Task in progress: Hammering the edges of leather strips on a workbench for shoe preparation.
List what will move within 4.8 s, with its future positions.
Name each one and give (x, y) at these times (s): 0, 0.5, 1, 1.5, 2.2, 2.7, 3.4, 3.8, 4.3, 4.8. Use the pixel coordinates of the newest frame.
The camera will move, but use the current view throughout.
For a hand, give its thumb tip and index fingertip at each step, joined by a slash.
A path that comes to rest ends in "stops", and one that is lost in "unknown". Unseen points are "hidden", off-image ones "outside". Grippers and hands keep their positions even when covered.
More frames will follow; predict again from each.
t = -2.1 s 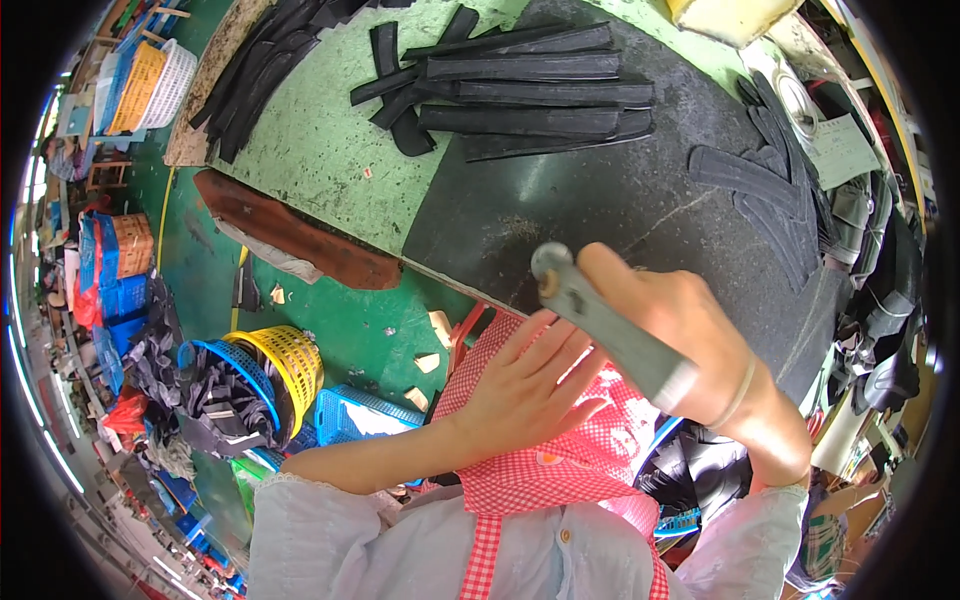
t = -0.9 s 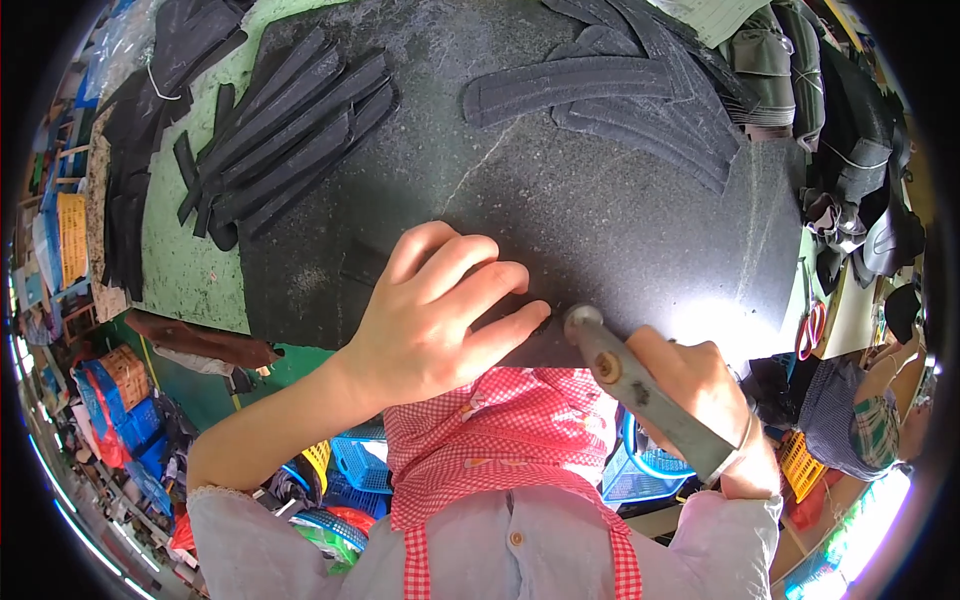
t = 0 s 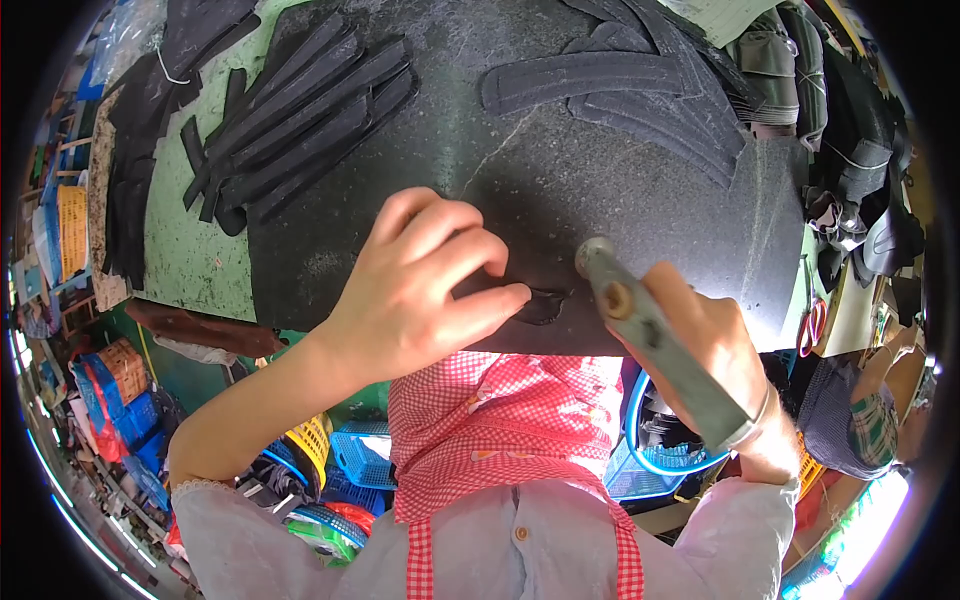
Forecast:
metal cobbler's hammer: (657, 342) (671, 355) (609, 404) (687, 372) (631, 364) (587, 372) (525, 346) (502, 309) (448, 302) (405, 245)
black leather strip: (468, 285) (472, 287) (487, 302) (497, 296) (473, 272) (452, 277) (379, 270) (360, 275) (332, 278) (377, 337)
left hand: (491, 305)/(513, 296) (489, 307)/(518, 298) (540, 270)/(527, 255) (518, 311)/(546, 301) (487, 308)/(517, 292) (459, 299)/(478, 279) (399, 286)/(418, 269) (371, 283)/(377, 261) (353, 278)/(350, 256) (430, 363)/(449, 342)
right hand: (619, 338)/(639, 308) (617, 354)/(630, 331) (592, 377)/(608, 366) (618, 362)/(639, 340) (600, 361)/(610, 329) (571, 348)/(579, 323) (500, 319)/(509, 297) (465, 309)/(472, 280) (414, 304)/(419, 276) (396, 272)/(394, 245)

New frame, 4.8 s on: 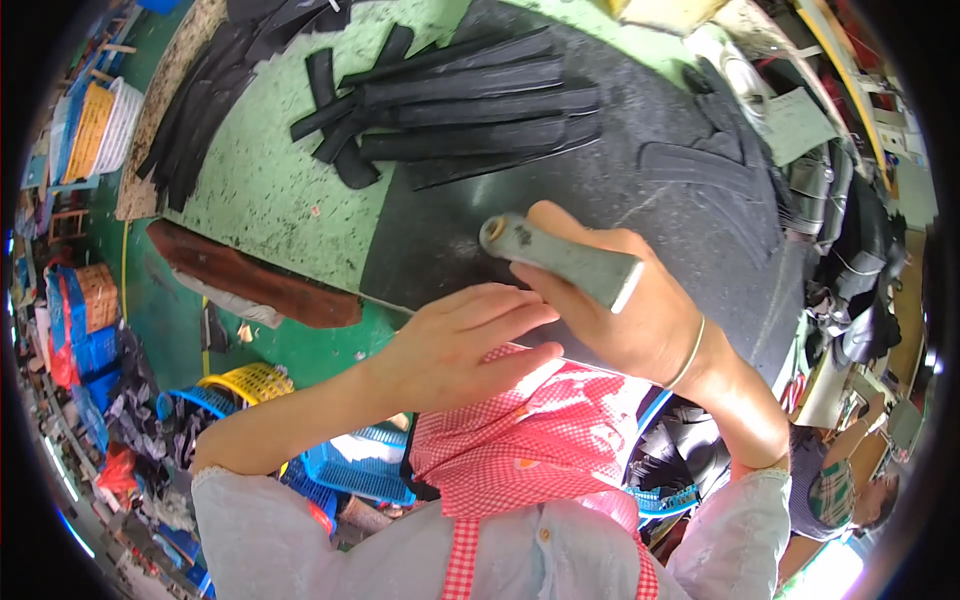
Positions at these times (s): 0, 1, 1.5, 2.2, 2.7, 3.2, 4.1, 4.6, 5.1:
metal cobbler's hammer: (561, 259) (695, 398) (732, 384) (730, 402) (680, 417) (688, 411) (683, 373) (673, 352) (651, 330)
black leather strip: (533, 333) (625, 368) (483, 154) (428, 160) stops
black leather strip: (701, 167) (701, 167) (701, 167) (635, 300) (620, 313) (617, 313) (580, 299) (567, 297) (548, 296)
left hand: (522, 369)/(554, 351) (607, 381)/(611, 359) (507, 165)/(508, 126) (631, 311)/(655, 288) (617, 341)/(644, 334) (609, 336)/(636, 326) (565, 314)/(600, 305) (537, 300)/(571, 288) (510, 293)/(540, 279)
right hand: (544, 280)/(550, 256) (647, 386)/(677, 384) (686, 391)/(696, 370) (700, 406)/(708, 389) (669, 406)/(674, 390) (678, 396)/(688, 372) (660, 363)/(671, 347) (642, 347)/(654, 325) (623, 330)/(629, 304)

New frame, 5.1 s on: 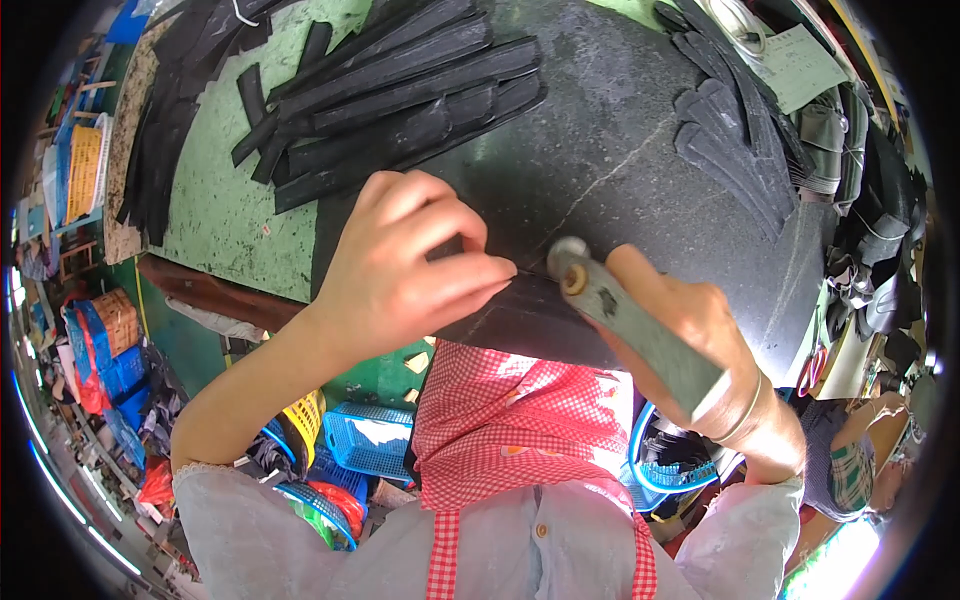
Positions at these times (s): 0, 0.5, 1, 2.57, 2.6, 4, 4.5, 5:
metal cobbler's hammer: (633, 325) (589, 321) (589, 319) (573, 319) (574, 315) (700, 389) (685, 361) (652, 368)
black leather strip: (513, 288) (488, 284) (482, 295) (514, 321) (516, 324) (530, 287) (526, 285) (518, 292)
left hand: (477, 285)/(503, 269) (460, 280)/(472, 264) (465, 292)/(467, 283) (486, 317)/(497, 296) (492, 335)/(509, 308) (560, 316)/(588, 309) (549, 318)/(579, 309) (515, 309)/(539, 300)
right hand: (598, 325)/(605, 295) (557, 324)/(563, 290) (541, 305)/(554, 286) (556, 324)/(548, 276) (554, 320)/(547, 274) (663, 386)/(678, 354) (645, 369)/(665, 339) (621, 361)/(632, 334)

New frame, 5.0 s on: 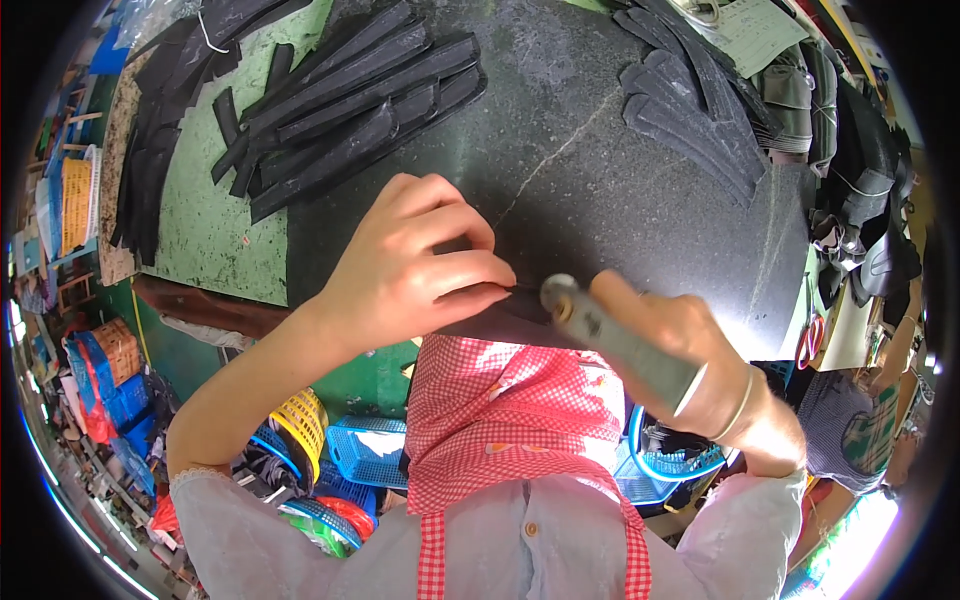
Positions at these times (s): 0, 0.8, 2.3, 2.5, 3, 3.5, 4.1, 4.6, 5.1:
metal cobbler's hammer: (622, 343) (553, 314) (679, 230) (740, 289) (702, 381) (667, 393) (679, 372) (655, 359) (629, 342)
black leather strip: (477, 279) (439, 285) (375, 166) stops
black leather strip: (693, 145) (693, 145) (693, 145) (706, 152) (567, 293) (566, 286) (560, 277) (534, 269) (513, 266)
black leather strip: (689, 112) (689, 112) (689, 112) (704, 122) (674, 144) stops
left hand: (480, 298)/(499, 286) (415, 284)/(429, 265) (402, 202)/(432, 187) (662, 176)/(697, 147) (525, 298)/(563, 272) (572, 318)/(600, 310) (562, 312)/(589, 304) (524, 294)/(556, 282) (498, 283)/(524, 267)
right hand: (588, 338)/(597, 311) (522, 319)/(525, 285) (620, 249)/(616, 216) (704, 299)/(706, 274) (676, 381)/(686, 357) (649, 388)/(662, 370) (646, 383)/(660, 347) (635, 344)/(647, 329) (599, 337)/(610, 308)

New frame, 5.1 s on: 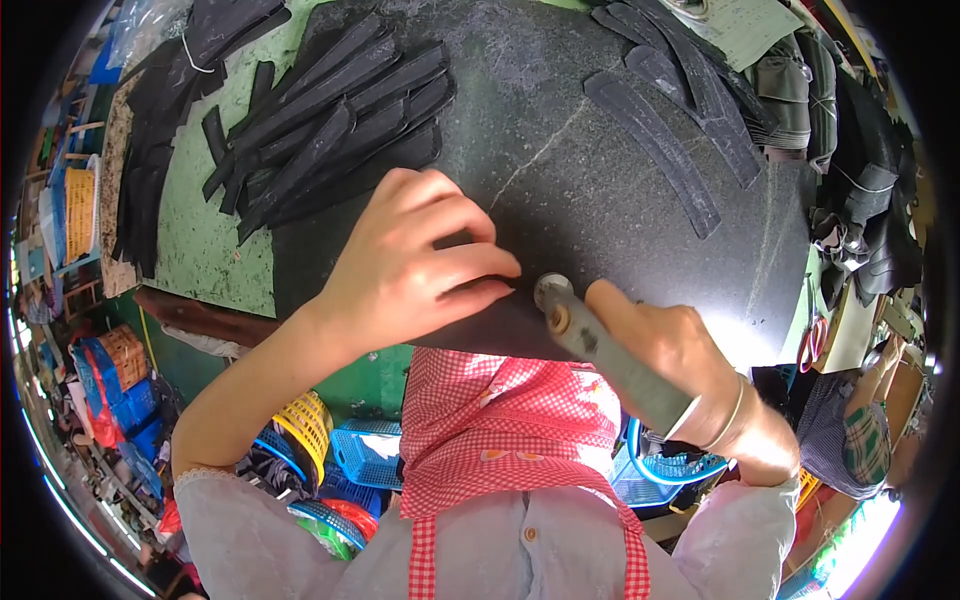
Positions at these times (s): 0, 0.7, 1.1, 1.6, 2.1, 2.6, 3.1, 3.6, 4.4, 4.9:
metal cobbler's hammer: (612, 354) (580, 338) (546, 320) (510, 319) (523, 306) (560, 315) (526, 309) (496, 304) (661, 348) (638, 307)
black leather strip: (492, 277) (436, 267) (421, 265) (400, 274) (400, 286) (431, 299) (426, 303) (469, 365) (452, 278) (446, 272)
left hand: (481, 293)/(504, 277) (440, 284)/(460, 266) (422, 279)/(430, 259) (410, 281)/(416, 262) (411, 295)/(408, 285) (432, 287)/(432, 278) (422, 293)/(420, 284) (495, 372)/(493, 319) (500, 289)/(530, 270) (494, 284)/(504, 272)
right hand: (581, 348)/(593, 318) (544, 330)/(549, 296) (512, 318)/(520, 289) (488, 302)/(493, 276) (477, 301)/(475, 266) (501, 305)/(515, 289) (495, 315)/(493, 280) (480, 300)/(481, 273) (612, 343)/(613, 328) (604, 311)/(621, 282)

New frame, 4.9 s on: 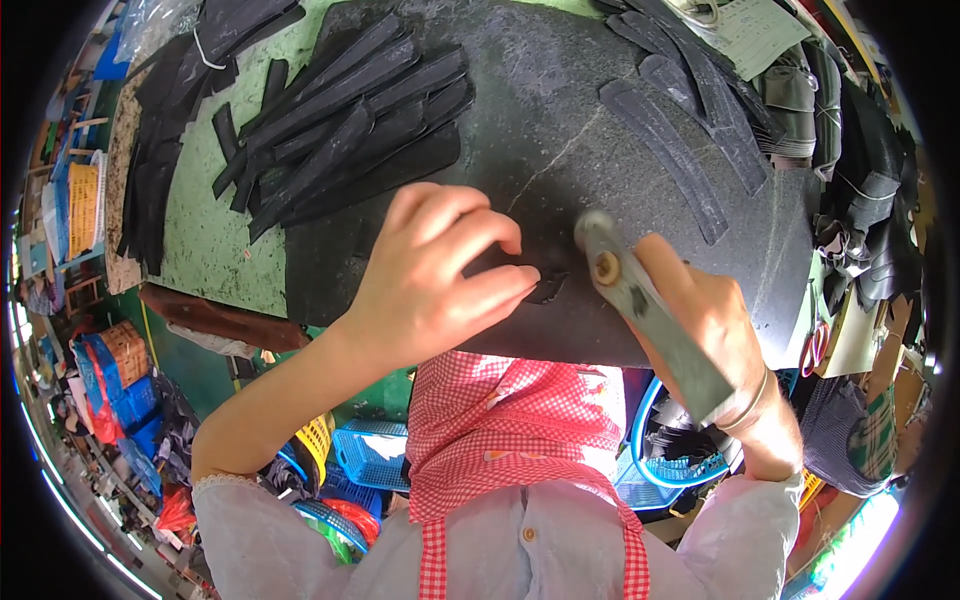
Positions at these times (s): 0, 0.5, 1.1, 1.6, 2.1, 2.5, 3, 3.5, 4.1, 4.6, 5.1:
metal cobbler's hammer: (651, 312) (668, 308) (678, 314) (691, 327) (657, 305) (593, 344) (557, 341) (493, 328) (467, 292) (443, 218) (770, 327)
black leather strip: (468, 274) (476, 274) (475, 271) (476, 265) (474, 272) (473, 262) (453, 257) (439, 273) (426, 264) (449, 280) (392, 157)
black leather strip: (674, 151) (674, 151) (674, 151) (674, 151) (674, 151) (674, 151) (674, 151) (674, 151) (674, 151) (674, 151) (682, 177)
left hand: (509, 287)/(521, 275) (489, 290)/(506, 276) (493, 287)/(507, 276) (500, 284)/(511, 271) (490, 286)/(502, 274) (461, 281)/(480, 265) (432, 280)/(447, 262) (387, 273)/(399, 253) (365, 261)/(372, 243) (450, 301)/(466, 283) (680, 225)/(693, 206)
right hand: (618, 316)/(635, 288) (627, 311)/(638, 293) (639, 314)/(650, 300) (640, 322)/(654, 311) (608, 311)/(627, 292) (575, 334)/(582, 301) (539, 313)/(548, 294) (476, 301)/(490, 275) (446, 303)/(443, 258) (444, 242)/(440, 224) (732, 334)/(735, 304)

